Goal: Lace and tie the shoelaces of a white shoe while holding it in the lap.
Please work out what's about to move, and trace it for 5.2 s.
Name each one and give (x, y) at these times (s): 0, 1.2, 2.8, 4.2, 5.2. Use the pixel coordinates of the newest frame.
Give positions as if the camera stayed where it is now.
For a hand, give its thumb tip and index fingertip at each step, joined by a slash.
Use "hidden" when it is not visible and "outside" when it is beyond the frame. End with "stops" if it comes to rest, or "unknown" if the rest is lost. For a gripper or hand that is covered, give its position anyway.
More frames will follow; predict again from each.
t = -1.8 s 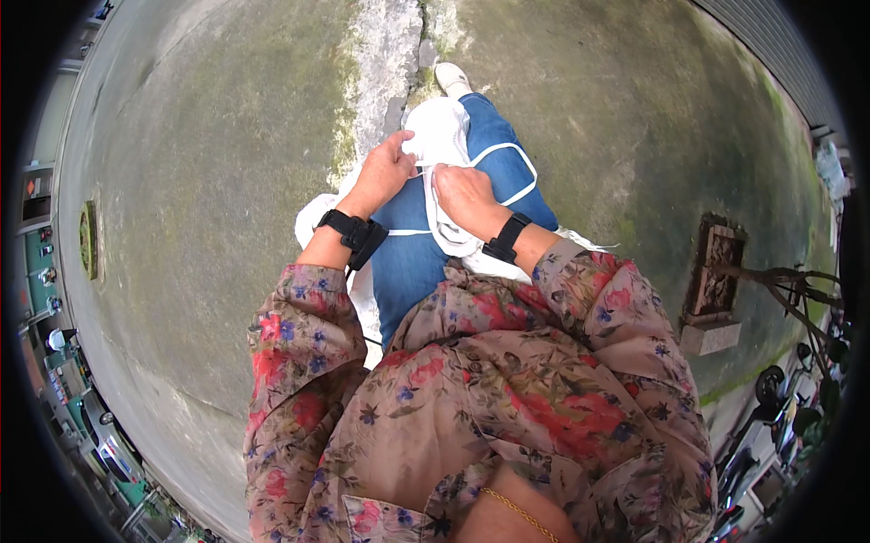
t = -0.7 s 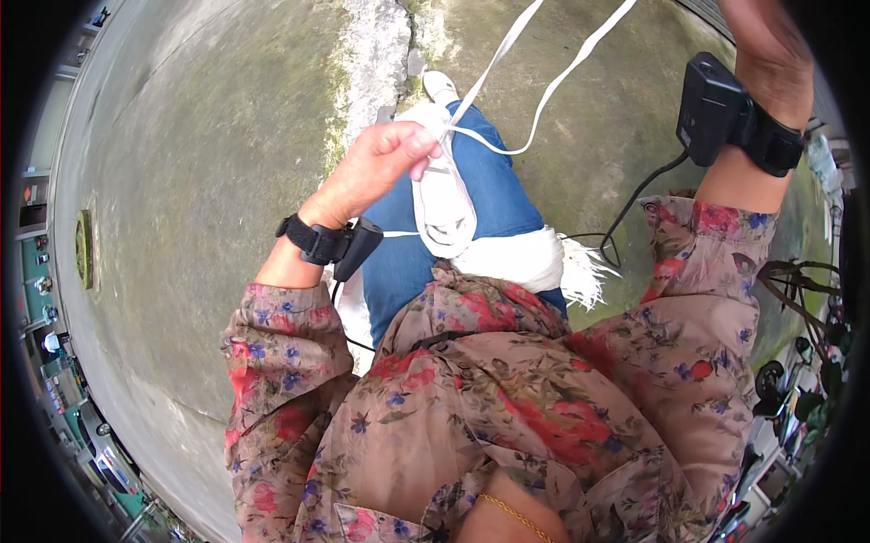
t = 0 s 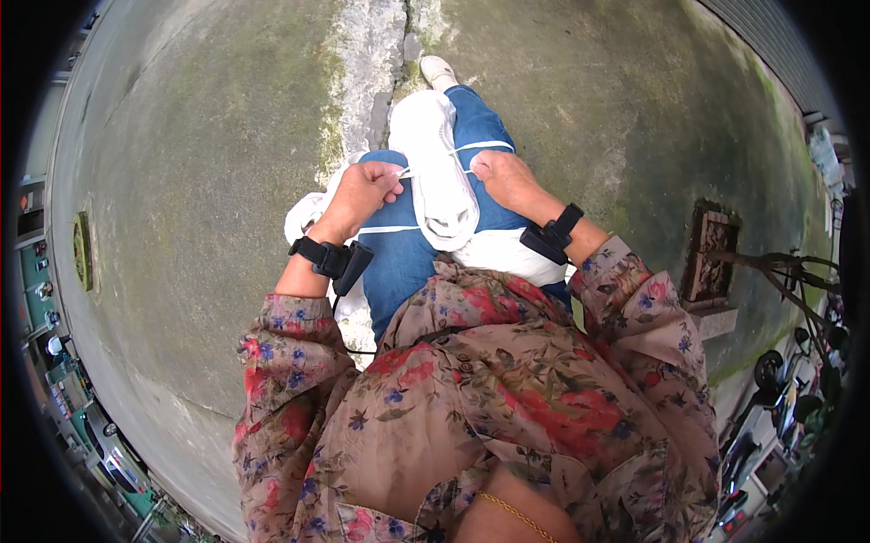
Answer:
white shoelace: (449, 156) (452, 153) hidden (460, 140) (511, 136)
left hand: (395, 177)/(401, 176) (414, 176)/(406, 183) (427, 148)/(422, 145) (398, 167)/(389, 144) (447, 156)/(445, 148)
right hand: (477, 167)/(477, 169) (459, 182)/(473, 179) unknown

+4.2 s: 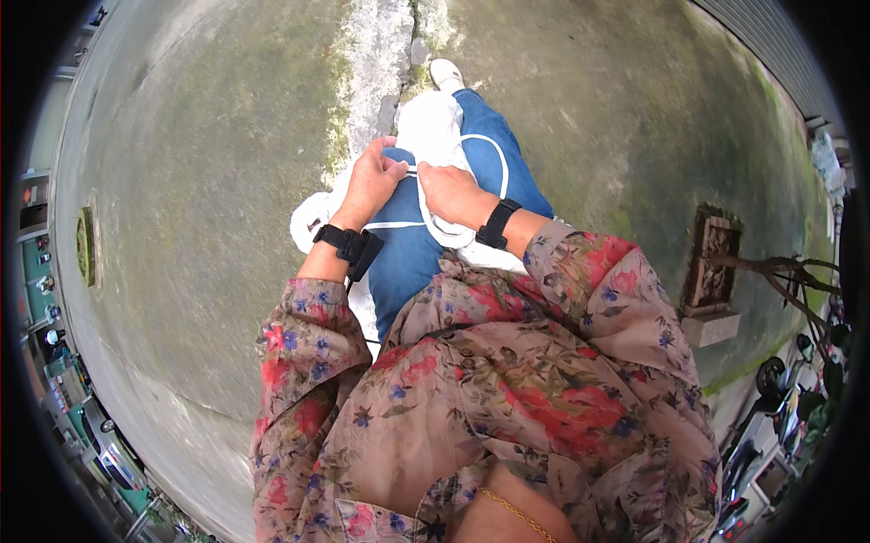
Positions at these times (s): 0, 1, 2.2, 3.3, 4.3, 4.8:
white shoe upper: (435, 163) (450, 172) (442, 170) stops
white shoelace: (465, 140) (519, 122) (448, 162) (447, 163) (447, 159) (449, 141)
left hand: (403, 165)/(395, 143) (452, 155)/(450, 148) (336, 71)/(351, 86) (440, 179)/(438, 184) (449, 178)/(437, 159) (398, 29)/(411, 33)
right hand: (430, 184)/(434, 181) (669, 6)/(672, 36) (587, 103)/(579, 87) (475, 178)/(478, 178) (461, 173)/(461, 153) (494, 126)/(490, 140)

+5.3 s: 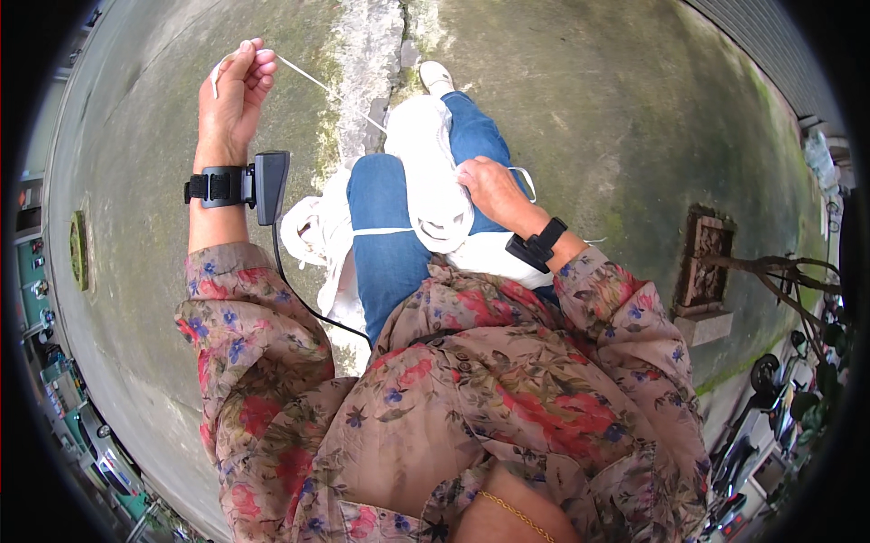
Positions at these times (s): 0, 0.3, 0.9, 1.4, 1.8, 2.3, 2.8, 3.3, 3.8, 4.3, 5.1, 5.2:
white shoelace: (421, 149) (423, 149) (435, 166) (428, 173) (434, 181) (434, 182) (439, 179) (439, 176) (434, 180) stops
left hand: (249, 44)/(263, 41) (249, 47)/(262, 43) (411, 181)/(408, 153) (383, 186)/(374, 152) (227, 272)/(224, 259) (401, 204)/(408, 185) (418, 191)/(409, 200) (384, 166)/(392, 188) (360, 205)/(351, 194) (274, 159)/(279, 159) (402, 203)/(401, 202) (398, 199)/(397, 199)
right hand: (461, 177)/(463, 178) (452, 174)/(456, 176) (440, 181)/(440, 166) (430, 180)/(439, 172) (605, 88)/(606, 82) (476, 180)/(471, 168) (478, 165)/(477, 168) (524, 117)/(508, 108) (511, 184)/(523, 154) (485, 195)/(488, 197) (468, 185)/(468, 182) (464, 185)/(469, 182)

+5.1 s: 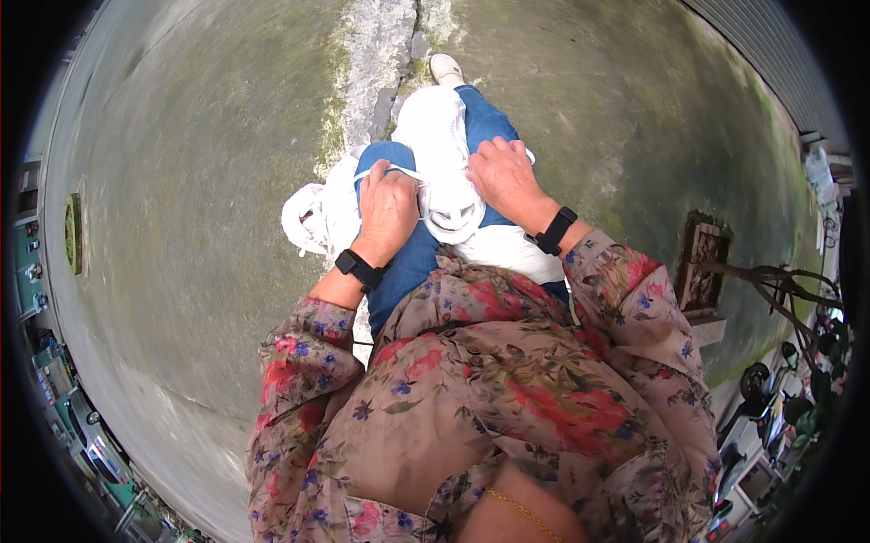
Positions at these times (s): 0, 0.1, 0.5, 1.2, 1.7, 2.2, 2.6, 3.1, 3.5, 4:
white shoelace: (442, 170) (442, 168) (446, 165) (446, 166) (471, 165) (433, 166) (435, 156) (450, 151) (447, 166) (444, 168)
left hand: (411, 192)/(411, 191) (408, 187)/(407, 187) (413, 188)/(411, 187) (411, 180)/(414, 174) (411, 175)/(410, 169) (415, 179)/(410, 183) (398, 173)/(398, 168) (371, 108)/(391, 119) (388, 182)/(393, 179) (406, 191)/(406, 195)
right hand: (478, 177)/(478, 174) (474, 176)/(479, 174) (474, 177)/(482, 176) (479, 184)/(478, 177) (563, 67)/(543, 72) (433, 182)/(437, 183) (496, 89)/(499, 116) (592, 32)/(580, 42) (498, 182)/(495, 182) (483, 188)/(480, 186)

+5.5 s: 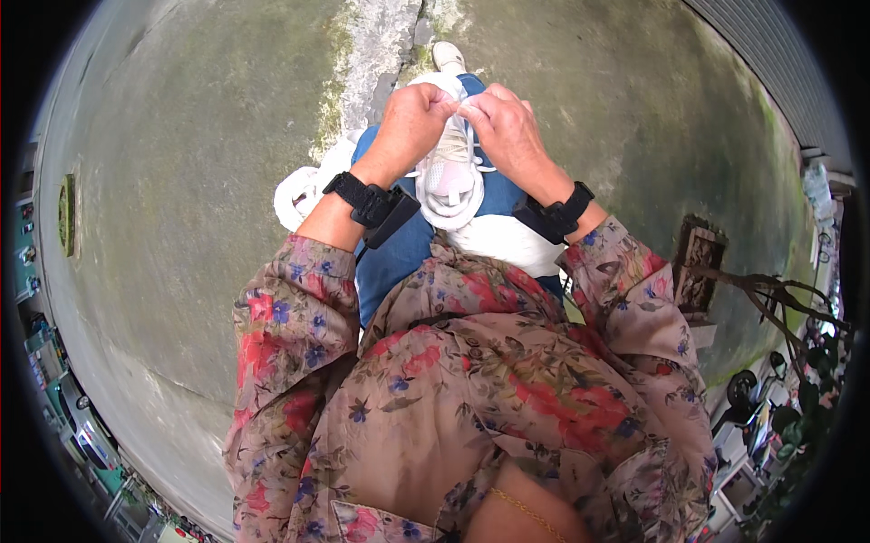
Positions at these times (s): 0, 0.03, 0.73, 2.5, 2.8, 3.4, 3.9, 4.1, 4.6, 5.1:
white shoelace: (451, 136) (450, 137) (446, 155) hidden hidden hidden hidden hidden hidden hidden
white shoe upper: hidden hidden (335, 256) (433, 157) (444, 148) (439, 155) (434, 150) (438, 146) (434, 135) (443, 147)
white shoe upper: hidden hidden hidden (271, 248) (296, 245) stops
white shoelace: hidden hidden hidden hidden hidden (614, 148) (522, 157) (483, 164) (467, 176) (517, 145)
left hand: (452, 108)/(444, 111) (441, 109)/(432, 112) (314, 278)/(310, 273) (308, 187)/(295, 203) (427, 237)/(432, 208) (430, 238)/(441, 228) (427, 225)/(438, 215) (443, 228)/(439, 212) (459, 208)/(457, 221) (437, 134)/(434, 131)
right hand: (465, 115)/(474, 115) (468, 115)/(477, 115) (505, 255)/(502, 250) (462, 145)/(441, 142) (476, 134)/(459, 129) (551, 148)/(547, 146) (461, 182)/(474, 163) (482, 166)/(482, 157) (487, 153)/(458, 167) (563, 71)/(550, 73)

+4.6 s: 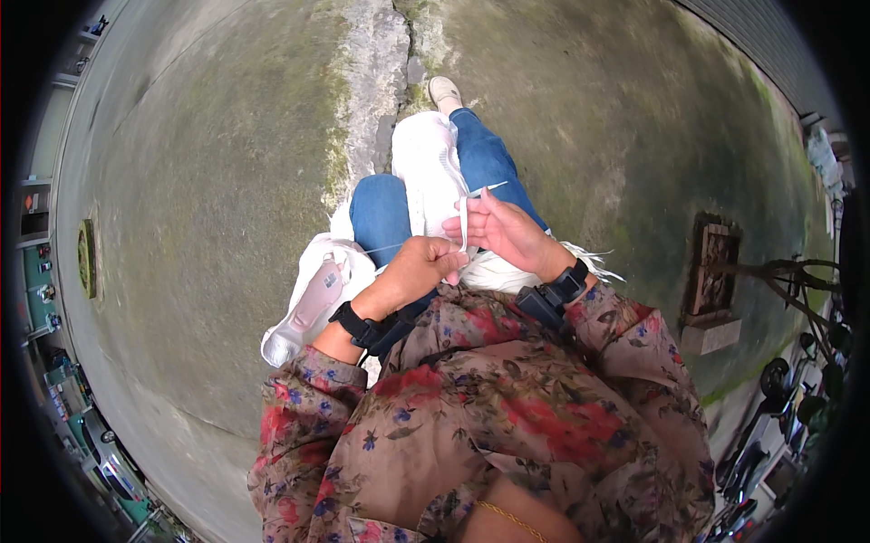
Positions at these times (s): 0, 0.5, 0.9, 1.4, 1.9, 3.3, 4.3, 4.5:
white shoelace: (465, 217) (509, 182) (475, 182) (511, 176) (504, 172) (457, 170) (448, 176) (444, 180)
left hand: (461, 250)/(461, 261) (433, 179)/(431, 176) (435, 184)/(430, 178) (437, 182)/(431, 179) (430, 188)/(424, 178) (283, 168)/(280, 156) (445, 176)/(447, 178) (428, 187)/(430, 176)
right hand: (481, 193)/(457, 209) (542, 103)/(532, 105) (460, 177)/(462, 178) (456, 177)/(460, 180) (451, 176)/(447, 174) (595, 142)/(583, 137) (460, 174)/(464, 175) (459, 195)/(466, 182)

